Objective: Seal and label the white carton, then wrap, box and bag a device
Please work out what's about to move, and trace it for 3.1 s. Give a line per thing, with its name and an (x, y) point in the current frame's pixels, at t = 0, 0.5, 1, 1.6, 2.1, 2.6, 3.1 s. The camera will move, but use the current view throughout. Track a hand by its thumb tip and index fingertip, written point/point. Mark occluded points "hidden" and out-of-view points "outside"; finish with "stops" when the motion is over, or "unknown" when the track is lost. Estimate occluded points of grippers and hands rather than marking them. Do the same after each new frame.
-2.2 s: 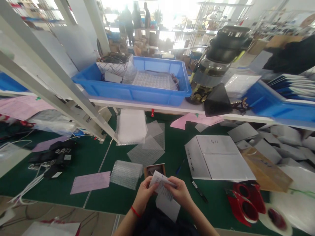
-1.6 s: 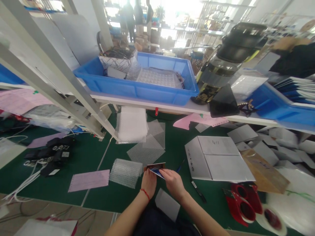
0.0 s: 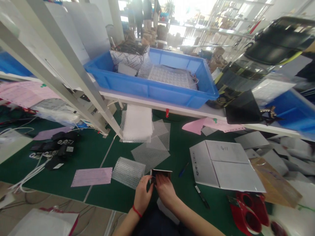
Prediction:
folded printed paper leaflet: (154, 178) (163, 178) hidden hidden hidden hidden hidden
small white cardboard box: (159, 175) (163, 177) (161, 179) (161, 181) (161, 180) (160, 179) (164, 183)
left hand: (151, 183)/(152, 177) (152, 188)/(161, 181) (154, 189)/(163, 182) (157, 186)/(161, 171) (157, 184)/(160, 171) (151, 181)/(159, 171) (160, 188)/(159, 173)
right hand: (158, 184)/(155, 176) (175, 179)/(172, 176) (165, 183)/(159, 174) (165, 191)/(159, 172) (165, 189)/(159, 173) (163, 189)/(159, 172) (168, 192)/(162, 175)

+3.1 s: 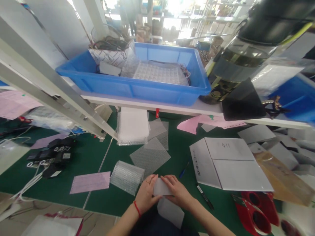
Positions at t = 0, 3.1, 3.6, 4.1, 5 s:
small white cardboard box: (162, 187) hidden hidden (162, 200) (162, 200)
clear bubble wrap bag: (133, 126) (158, 173) (158, 199) (148, 206) (133, 228)
left hand: (158, 192)/(157, 176) (138, 189)/(144, 192) (145, 227)/(140, 233) outside outside
right hand: (167, 196)/(160, 178) (156, 185)/(158, 184) unknown

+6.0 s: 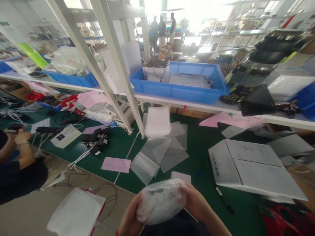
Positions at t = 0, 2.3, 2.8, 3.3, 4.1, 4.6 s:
clear bubble wrap bag: (161, 201) hidden hidden (155, 170) (160, 187) (176, 188)

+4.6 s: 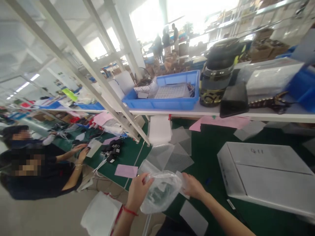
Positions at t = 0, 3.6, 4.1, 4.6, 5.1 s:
small white cardboard box: (184, 187) hidden hidden hidden (182, 178)
larger plain white cardboard box: (193, 218) (193, 218) (193, 218) (193, 218) (189, 210)
clear bubble wrap bag: (161, 191) (187, 183) (186, 182) (189, 182) (190, 183)
left hand: (151, 177)/(147, 182) (172, 192)/(174, 200) (171, 183)/(170, 188) (171, 178)/(169, 185) (172, 174)/(168, 183)

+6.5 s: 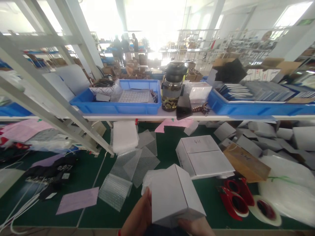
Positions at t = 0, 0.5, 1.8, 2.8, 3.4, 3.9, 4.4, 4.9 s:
larger plain white cardboard box: (179, 194) (179, 185) (151, 197) (150, 197) (156, 191) (148, 188) (148, 183) (148, 183)
clear bubble wrap bag: (150, 180) (158, 182) (155, 196) (149, 197) (158, 193) (154, 191) (152, 189) (152, 188)

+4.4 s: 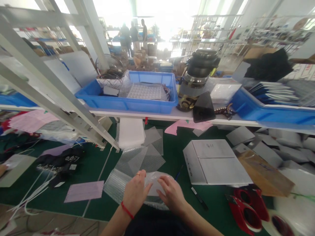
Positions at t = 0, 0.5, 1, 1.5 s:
larger plain white cardboard box: (155, 187) (155, 187) (157, 208) (155, 210)
clear bubble wrap bag: (157, 190) (157, 191) (158, 208) (159, 206)
left hand: (148, 181)/(146, 182) (134, 192)/(134, 203) (131, 210)/(127, 226) (146, 211)/(151, 209)
right hand: (161, 190)/(158, 179) (177, 185)/(184, 196) (183, 201)/(189, 212) (151, 215)/(149, 194)

